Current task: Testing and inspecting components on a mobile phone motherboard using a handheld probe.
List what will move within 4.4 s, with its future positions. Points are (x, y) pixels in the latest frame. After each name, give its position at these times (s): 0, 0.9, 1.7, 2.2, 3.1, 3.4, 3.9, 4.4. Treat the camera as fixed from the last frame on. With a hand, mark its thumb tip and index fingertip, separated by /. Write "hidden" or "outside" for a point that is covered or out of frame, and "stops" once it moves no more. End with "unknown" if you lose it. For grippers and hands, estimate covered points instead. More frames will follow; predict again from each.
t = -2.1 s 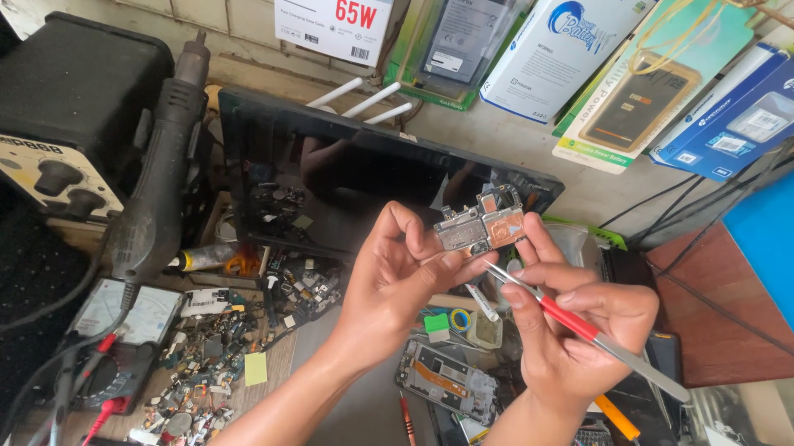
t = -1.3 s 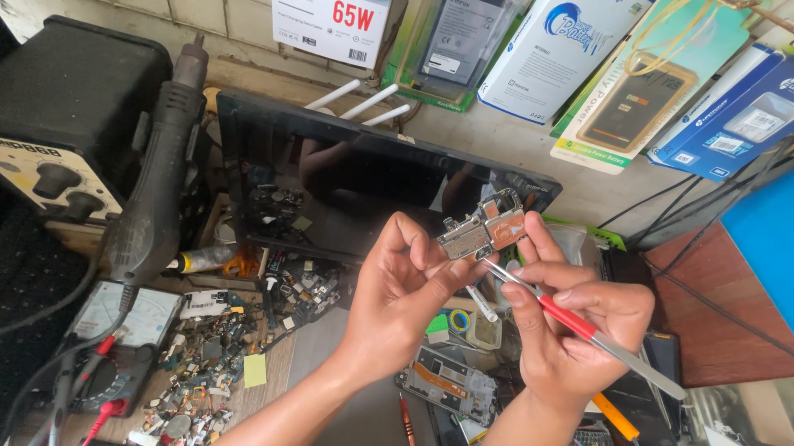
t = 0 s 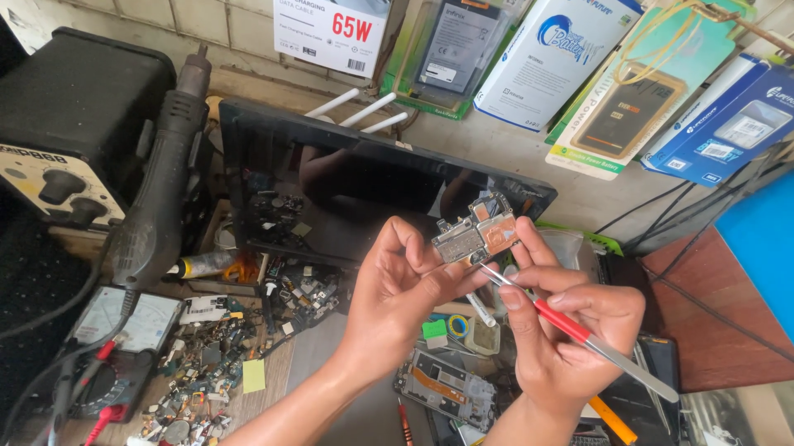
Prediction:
phone motherboard with copper shield: (476, 233) (476, 243) (475, 246) (473, 244) (466, 243) (446, 235) (439, 242) (445, 246)
red-handled metal tweezers: (578, 332) (584, 354) (575, 355) (574, 355) (591, 354) (614, 328) (589, 316) (574, 333)
left hand: (457, 264)/(416, 268) (472, 283)/(429, 291) (470, 287)/(430, 295) (469, 288)/(429, 294) (461, 283)/(415, 263) (441, 259)/(437, 234) (462, 276)/(448, 247) (471, 277)/(468, 254)
right hand: (510, 290)/(561, 296) (520, 302)/(564, 314) (511, 302)/(553, 315) (511, 301)/(549, 313) (528, 301)/(565, 310) (568, 288)/(598, 292) (551, 285)/(573, 279) (524, 284)/(567, 290)

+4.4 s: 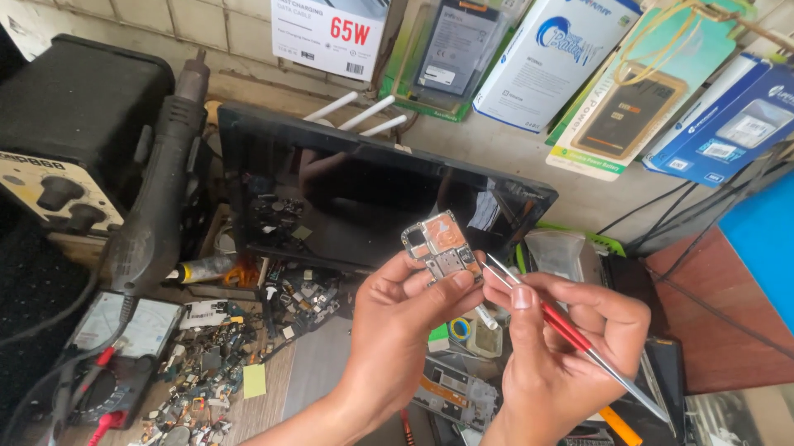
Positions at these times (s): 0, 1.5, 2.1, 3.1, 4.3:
phone motherboard with copper shield: (443, 249) (449, 255) (455, 260) (428, 261) (461, 294)
red-handled metal tweezers: (574, 337) (573, 346) (585, 350) (570, 301) (544, 267)
left hand: (469, 280)/(467, 257) (476, 291)/(475, 275) (479, 296)/(472, 293) (473, 285)/(452, 279) (225, 356)/(209, 352)
right hand: (523, 287)/(567, 293) (511, 306)/(557, 309) (524, 310)/(571, 313) (524, 288)/(551, 278) (499, 284)/(510, 250)

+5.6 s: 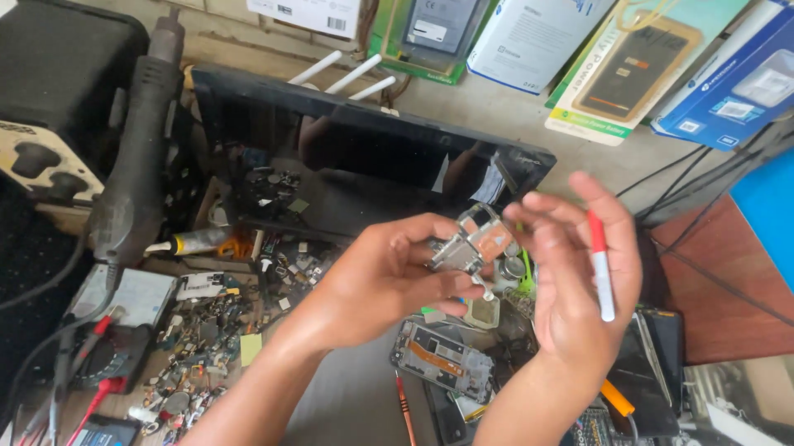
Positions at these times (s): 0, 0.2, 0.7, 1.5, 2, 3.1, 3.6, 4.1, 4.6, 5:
phone motherboard with copper shield: (473, 242) (455, 228) (436, 205) (451, 220) (448, 215) (450, 231) (385, 305) (388, 357) (384, 353) (388, 362)
red-handled metal tweezers: (598, 245) (654, 240) (585, 246) (601, 270) (588, 275) (595, 280) (523, 343) (505, 411) (497, 402) (506, 417)
left hand: (468, 282)/(474, 252) (448, 263)/(457, 236) (437, 243)/(443, 222) (460, 261)/(465, 235) (459, 252)/(458, 235) (463, 270)/(465, 240) (396, 341)/(389, 306) (400, 390)/(380, 337) (395, 390)/(369, 313) (397, 403)/(371, 318)
right hand: (548, 234)/(578, 184) (634, 231)/(617, 172) (534, 255)/(544, 233) (532, 252)/(549, 236) (515, 250)/(538, 244) (522, 266)/(535, 259) (463, 346)/(485, 328) (448, 394)/(473, 388) (442, 389)/(465, 384) (446, 398)/(470, 392)

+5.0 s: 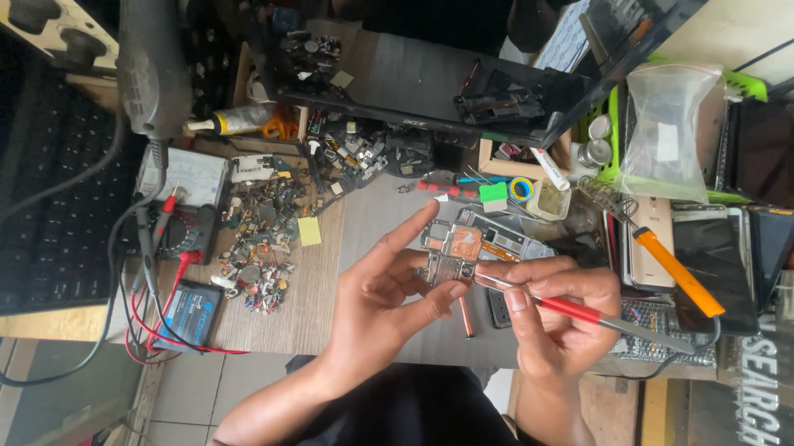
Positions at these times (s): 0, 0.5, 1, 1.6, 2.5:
phone motherboard with copper shield: (452, 251) (465, 265) (465, 266) (457, 271) (478, 279)
red-handled metal tweezers: (586, 315) (600, 325) (604, 345) (556, 338) (581, 331)
left hand: (461, 293)/(433, 204) (473, 306)/(446, 212) (455, 291)/(439, 225) (456, 299)/(420, 271) (415, 289)/(444, 239)
right hand: (516, 291)/(544, 287) (533, 301)/(564, 296) (567, 322)/(570, 298) (495, 311)/(533, 293) (518, 323)/(563, 278)

